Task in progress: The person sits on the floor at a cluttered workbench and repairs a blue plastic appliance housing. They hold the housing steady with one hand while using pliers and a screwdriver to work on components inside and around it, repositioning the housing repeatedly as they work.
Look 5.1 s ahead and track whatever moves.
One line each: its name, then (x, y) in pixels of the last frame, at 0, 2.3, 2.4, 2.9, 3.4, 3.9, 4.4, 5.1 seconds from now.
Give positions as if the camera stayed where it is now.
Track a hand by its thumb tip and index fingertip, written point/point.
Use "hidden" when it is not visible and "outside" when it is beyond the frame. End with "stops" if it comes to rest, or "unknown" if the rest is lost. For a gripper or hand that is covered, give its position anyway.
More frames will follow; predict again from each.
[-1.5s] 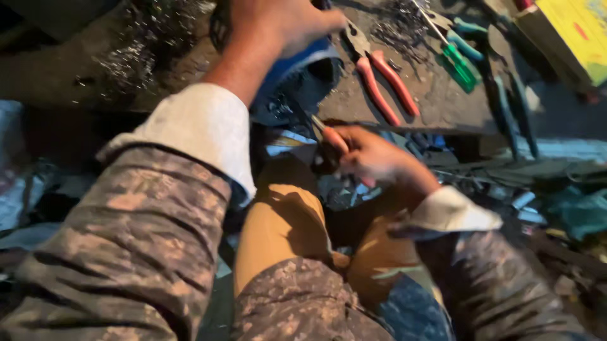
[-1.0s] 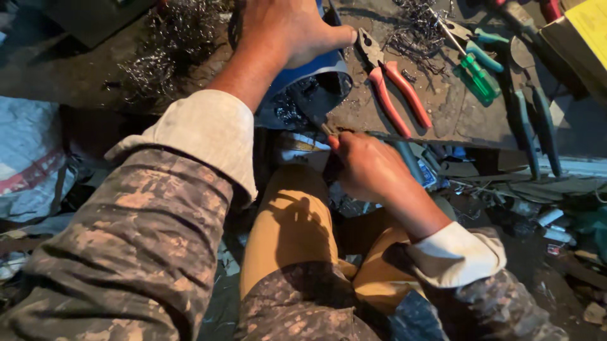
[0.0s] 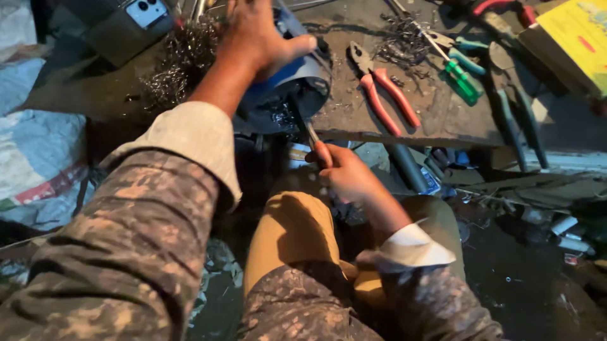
blue cylindrical appliance housing: (285, 76) (283, 97) (285, 96) (283, 94) (281, 87) stops
pliers with one red and one bare metal handle: (318, 144) (297, 171) (295, 181) (297, 168) (284, 165) (282, 166) (286, 156) (285, 155)
left hand: (316, 42)/outside (309, 69)/(282, 4) (313, 68)/(282, 10) (312, 68)/(285, 19) (308, 56)/outside (303, 59)/outside (303, 56)/outside (306, 58)/outside
right hand: (320, 178)/(316, 163) (315, 196)/(289, 175) (316, 214)/(284, 191) (309, 193)/(293, 178) (285, 189)/(291, 181) (299, 202)/(269, 181) (307, 185)/(276, 162) (287, 172)/(277, 158)

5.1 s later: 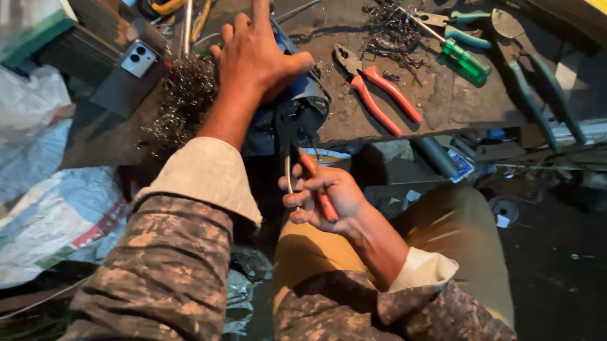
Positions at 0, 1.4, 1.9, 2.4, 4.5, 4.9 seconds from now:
pliers with one red and one bare metal handle: (300, 164) (300, 165) (300, 164) (307, 171) (330, 157) (315, 167)
left hand: (303, 60)/outside (306, 51)/(278, 27) (310, 53)/(280, 27) (304, 53)/(264, 8) unknown
right hand: (304, 182)/(293, 168) (323, 181)/(289, 162) (305, 187)/(309, 177) (312, 188)/(320, 183) (342, 183)/(341, 166) (344, 190)/(304, 172)

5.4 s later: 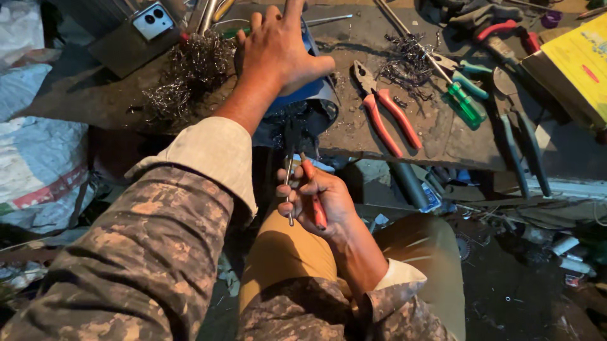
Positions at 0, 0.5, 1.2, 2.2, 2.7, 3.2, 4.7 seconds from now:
pliers with one red and one bare metal handle: (300, 170) (296, 169) (309, 165) (313, 188) (315, 206) (339, 224) (376, 223)
small bunch of dark wire strands: hidden hidden hidden hidden hidden (334, 160) (267, 139)
right hand: (305, 189)/(300, 173) (295, 196)/(302, 188) (311, 181)/(300, 166) (312, 208)/(316, 195) (312, 231)/(320, 221) (345, 252)/(350, 244) (370, 238)/(362, 215)

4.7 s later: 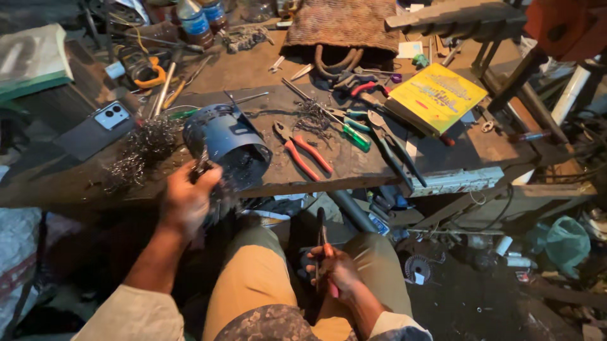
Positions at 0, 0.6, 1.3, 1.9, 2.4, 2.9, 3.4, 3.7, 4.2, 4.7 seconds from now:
pliers with one red and one bare metal handle: (323, 251) (323, 255) (328, 253) (328, 257) (269, 221) (268, 207) (285, 211) (280, 219) (269, 217) (350, 154)
small bunch of dark wire strands: (216, 194) (314, 118) (313, 113) stops
left hand: (216, 170)/(219, 171) (322, 104)/(306, 100) (285, 57)/(260, 25) (250, 104)/(223, 89) (255, 103)/(230, 92) (257, 99)/(230, 91) (261, 101)/(232, 94) (259, 99)/(231, 92) (257, 100)/(231, 92) (255, 102)/(229, 95)
right hand: (320, 265)/(311, 247) (320, 265)/(312, 253) (322, 264)/(314, 249) (327, 273)/(318, 258) (277, 249)/(265, 238) (274, 231)/(269, 223) (298, 236)/(279, 220) (292, 246)/(273, 230) (281, 239)/(264, 225) (351, 171)/(361, 167)

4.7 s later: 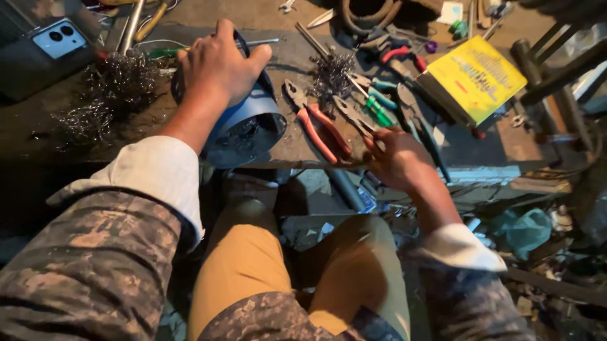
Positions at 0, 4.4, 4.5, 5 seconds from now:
pliers with one red and one bare metal handle: (368, 131) (349, 125) stops
long green-handled screwdriver: (368, 98) (307, 223) (312, 229) (413, 192)
right hand: (367, 151)/(377, 147) (313, 244)/(319, 240) (311, 239)/(317, 233) (409, 211)/(418, 213)

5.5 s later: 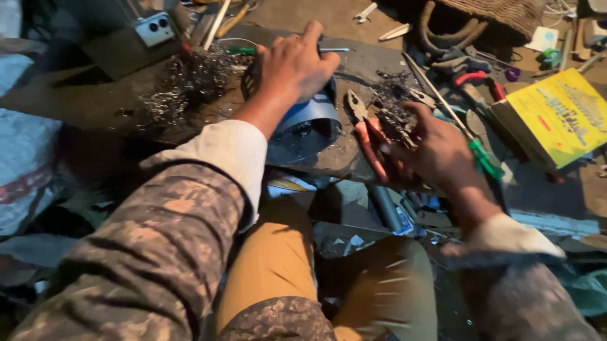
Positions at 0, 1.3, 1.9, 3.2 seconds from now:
combination pliers with two red handles: (370, 134) (370, 127) (322, 190) (315, 177)
small tangled pile of scrap wire: (396, 106) (410, 92) stops
right hand: (393, 149)/(409, 111) (368, 140)/(388, 135) (326, 237)/(316, 209) (316, 211)/(305, 197)

